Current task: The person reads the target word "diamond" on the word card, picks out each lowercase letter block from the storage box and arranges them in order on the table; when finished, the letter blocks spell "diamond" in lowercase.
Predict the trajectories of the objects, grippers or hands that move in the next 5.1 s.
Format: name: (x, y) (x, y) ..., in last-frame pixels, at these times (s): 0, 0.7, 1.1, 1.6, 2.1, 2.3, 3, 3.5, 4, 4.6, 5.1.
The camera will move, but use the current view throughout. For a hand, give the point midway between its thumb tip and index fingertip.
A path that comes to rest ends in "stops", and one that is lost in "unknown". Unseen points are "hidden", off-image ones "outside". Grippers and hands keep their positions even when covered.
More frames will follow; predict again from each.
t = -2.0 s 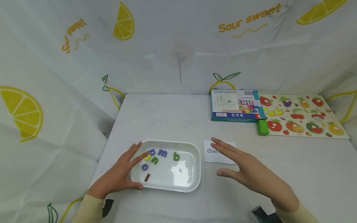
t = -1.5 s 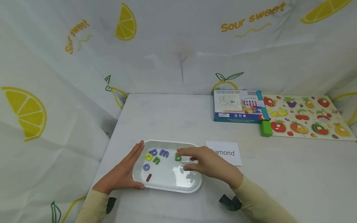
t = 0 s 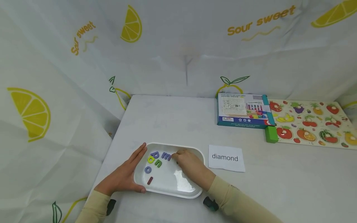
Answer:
green letter d block: hidden (179, 164) (185, 163) (224, 153) (230, 155) (227, 161) (213, 179) stops
right hand: (178, 160) (179, 169) (185, 169) (224, 153) (232, 157) (229, 163) (213, 181) (215, 180) (214, 179) (171, 181) (154, 186)

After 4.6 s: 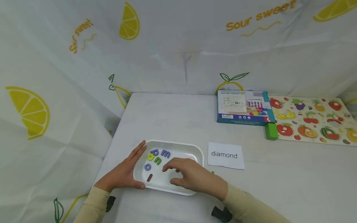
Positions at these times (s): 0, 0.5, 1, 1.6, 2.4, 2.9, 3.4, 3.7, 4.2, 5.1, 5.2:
dark red letter i block: (150, 178) (150, 178) (150, 180) (149, 179) (151, 178) (184, 160) (219, 171) (219, 175) (218, 175) stops
right hand: (170, 178) (153, 183) (152, 183) (151, 183) (152, 184) (184, 164) (223, 169) (222, 174) (222, 175) (219, 169) (214, 166)

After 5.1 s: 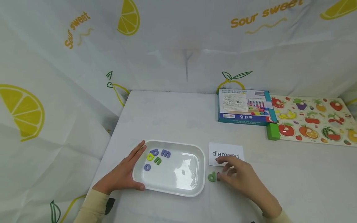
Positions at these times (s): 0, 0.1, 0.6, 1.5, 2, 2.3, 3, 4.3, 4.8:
purple letter m block: (166, 154) (166, 154) (166, 154) (164, 157) (167, 164) (168, 161) (210, 147) (226, 177) (227, 176)
right hand: (220, 170) (215, 167) (175, 163) (167, 164) (167, 166) (167, 164) (212, 150) (227, 179) (226, 178)

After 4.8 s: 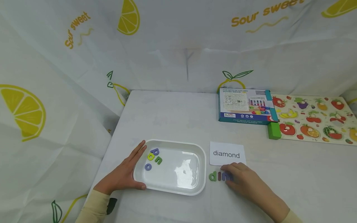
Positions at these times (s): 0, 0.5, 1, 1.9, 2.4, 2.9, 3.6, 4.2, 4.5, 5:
purple letter o block: (148, 167) (148, 167) (148, 167) (148, 167) (149, 171) (149, 168) (179, 155) (233, 167) (238, 177) (238, 178)
right hand: (227, 178) (222, 168) (176, 166) (152, 175) (151, 176) (151, 171) (181, 158) (237, 169) (242, 178) (240, 180)

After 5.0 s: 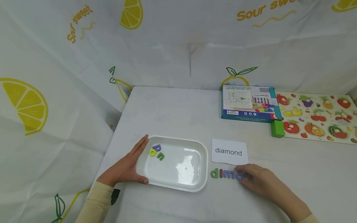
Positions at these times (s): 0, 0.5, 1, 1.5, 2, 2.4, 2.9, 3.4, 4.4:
green letter n block: (161, 156) (161, 156) (161, 156) (161, 156) (158, 158) (156, 167) hidden hidden (241, 153)
right hand: (242, 178) (239, 172) (192, 159) (162, 159) (160, 160) (159, 167) (158, 179) (161, 168) (246, 151)

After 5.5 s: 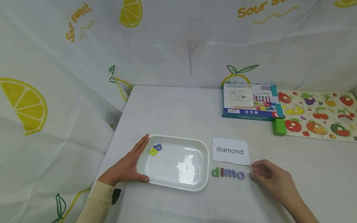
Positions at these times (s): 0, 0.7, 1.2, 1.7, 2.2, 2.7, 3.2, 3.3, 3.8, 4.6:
right hand: (257, 172) (256, 177) (255, 177) (255, 176) (254, 176) (254, 174) (253, 162) (251, 160) (233, 152) (187, 148)

